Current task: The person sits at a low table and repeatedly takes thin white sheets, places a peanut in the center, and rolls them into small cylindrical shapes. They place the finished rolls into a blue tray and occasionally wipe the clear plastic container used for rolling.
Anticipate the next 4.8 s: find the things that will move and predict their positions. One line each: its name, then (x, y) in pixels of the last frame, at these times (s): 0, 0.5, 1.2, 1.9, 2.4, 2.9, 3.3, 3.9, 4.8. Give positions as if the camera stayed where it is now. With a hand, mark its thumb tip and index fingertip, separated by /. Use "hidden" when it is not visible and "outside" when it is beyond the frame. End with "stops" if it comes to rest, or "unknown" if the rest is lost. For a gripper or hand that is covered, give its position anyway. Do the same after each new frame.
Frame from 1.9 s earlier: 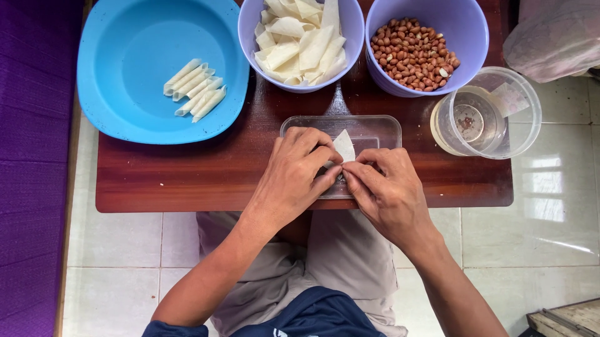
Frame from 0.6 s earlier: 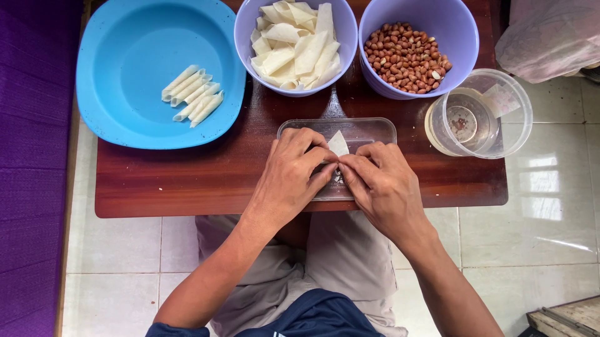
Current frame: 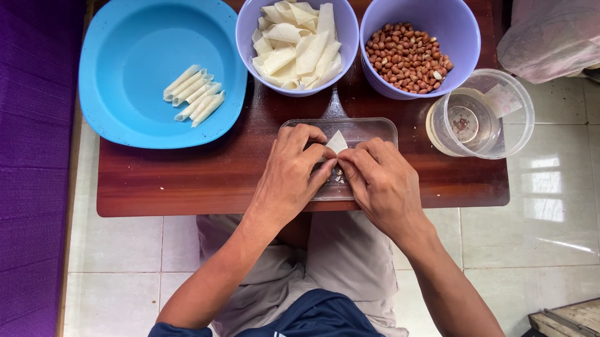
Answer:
white wrapper sheet roll: (337, 145) (336, 143) (336, 145) (335, 140) (334, 139) (332, 138) (362, 149) (363, 160) (363, 178)
left hand: (334, 160)/(330, 159) (333, 158)/(331, 157) (333, 157)/(330, 151) (332, 149)/(328, 147) (330, 150)/(328, 148) (328, 143)/(328, 140) (347, 160)/(356, 138) (367, 170)/(368, 161) (368, 200)/(369, 160)
right hand: (342, 157)/(342, 158) (343, 155)/(342, 154) (342, 154)/(342, 155) (340, 149)/(342, 148) (338, 144)/(339, 145) (337, 141)/(338, 135) (367, 155)/(355, 165) (371, 164)/(365, 167) (361, 190)/(354, 183)

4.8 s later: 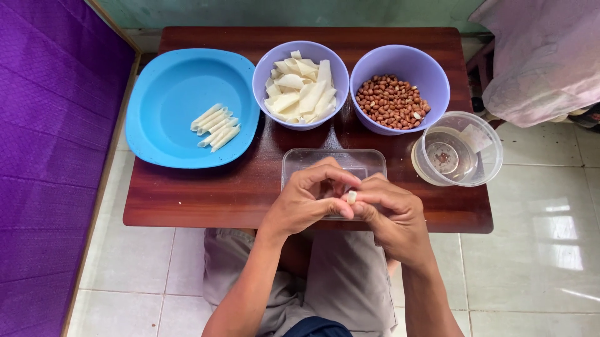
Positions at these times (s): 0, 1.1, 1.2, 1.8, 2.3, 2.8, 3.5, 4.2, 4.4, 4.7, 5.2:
white wrapper sheet roll: (352, 197) (363, 172) (362, 172) (330, 170) (255, 171) (232, 179) (224, 165) (223, 187) (219, 186) (228, 188) (223, 187)
left hand: (356, 216)/(357, 183) (361, 173)/(365, 165) (361, 171)/(365, 159) (330, 185)/(328, 161) (257, 175)/(265, 169) (202, 168)/(212, 164) (217, 182)/(225, 187) (184, 178)/(200, 175) (224, 193)/(229, 187) (221, 198)/(219, 172) (236, 191)/(236, 179)
right hand: (350, 206)/(344, 200) (362, 175)/(356, 174) (363, 176)/(356, 174) (325, 180)/(317, 181) (256, 186)/(254, 190) (233, 193)/(231, 188) (224, 174)/(217, 174) (224, 201)/(219, 205) (224, 203)/(223, 198) (227, 202)/(230, 196) (235, 196)/(230, 188)

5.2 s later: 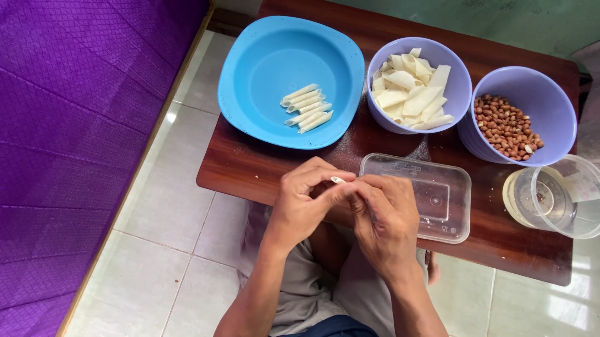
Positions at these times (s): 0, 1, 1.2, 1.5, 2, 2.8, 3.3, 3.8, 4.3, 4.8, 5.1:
white wrapper sheet roll: (337, 181) (394, 189) (389, 189) (384, 197) (384, 225) (396, 219) (380, 221) (364, 224) (361, 221) (394, 219) (405, 205)
left hand: (353, 189)/(353, 176) (370, 197)/(373, 200) (376, 203)/(376, 202) (390, 215)/(394, 185) (387, 222)/(395, 220) (398, 218)/(405, 186) (373, 199)/(399, 167) (328, 189)/(361, 165) (319, 178)/(348, 173) (356, 195)/(369, 222) (396, 212)/(392, 223)
right hand: (347, 194)/(347, 184) (391, 195)/(376, 189) (387, 197)/(372, 193) (377, 215)/(368, 213) (391, 227)/(372, 226) (386, 229)/(376, 222) (368, 233)/(366, 221) (363, 234)/(365, 222) (363, 233)/(363, 219) (389, 227)/(380, 218) (397, 210)/(382, 205)

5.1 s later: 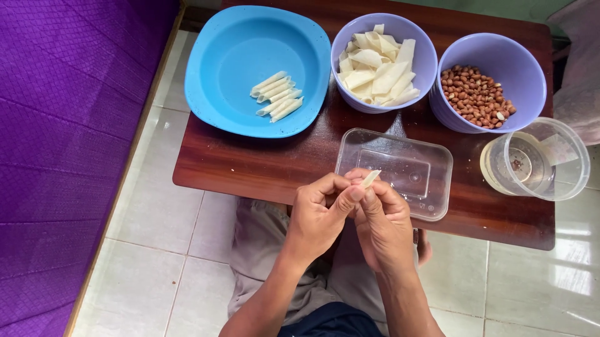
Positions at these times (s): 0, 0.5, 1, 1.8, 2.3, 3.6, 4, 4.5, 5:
white wrapper sheet roll: (368, 180) (333, 152) (253, 77) (261, 85) stops
left hand: (361, 188)/(360, 199) (300, 167)/(308, 175) (234, 64)/(240, 61) (245, 81)/(251, 66) (242, 77)/(249, 63) (360, 172)/(367, 141) (361, 175)/(366, 140) (362, 179)/(369, 144) (375, 178)/(367, 147)
right hand: (365, 187)/(352, 183) (333, 163)/(329, 159) (279, 69)/(274, 74) (273, 71)/(276, 79) (273, 65)/(277, 73) (372, 179)/(366, 167) (370, 183)/(369, 167) (372, 178)/(370, 163) (383, 181)/(385, 163)

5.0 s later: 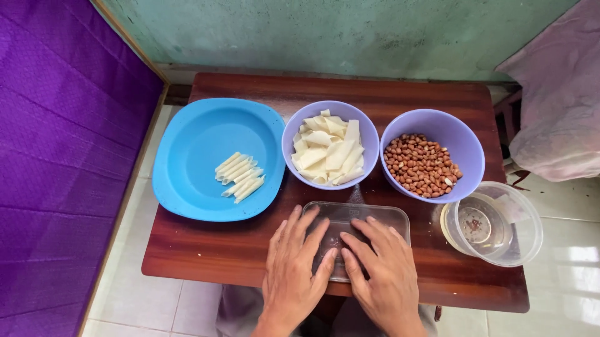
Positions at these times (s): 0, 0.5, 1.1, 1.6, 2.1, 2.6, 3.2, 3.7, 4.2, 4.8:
left hand: (336, 252)/(325, 221) (339, 256)/(321, 211) (341, 261)/(319, 209) (339, 260)/(320, 211) (334, 259)/(339, 236) (357, 149)/(356, 147) (316, 116)/(317, 120) (340, 167)/(335, 146) (316, 139)/(315, 136) (334, 139)/(340, 130)
right hand: (344, 254)/(344, 235) (351, 248)/(357, 221) (356, 247)/(374, 219) (353, 247)/(353, 232) (357, 247)/(357, 232) (382, 246)/(381, 228) (328, 175)/(327, 165) (363, 141)/(360, 136) (369, 133)/(364, 102) (355, 138)/(355, 106)

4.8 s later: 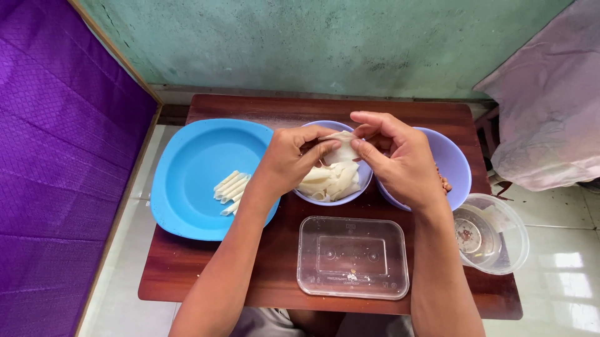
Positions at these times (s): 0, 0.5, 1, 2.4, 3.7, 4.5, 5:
thin white wrapper sheet: (341, 147) (331, 149) (335, 146) (331, 140) (334, 141) stops
left hand: (334, 144)/(339, 136) (326, 132)/(331, 141) (329, 130)/(333, 140) (322, 124)/(327, 136) (334, 135)/(335, 131) (335, 135)/(335, 130) (340, 139)/(340, 133)
right hand: (354, 143)/(353, 113) (341, 153)/(337, 137) (346, 133)/(342, 137) (348, 142)/(346, 138) (354, 139)/(349, 135) stops

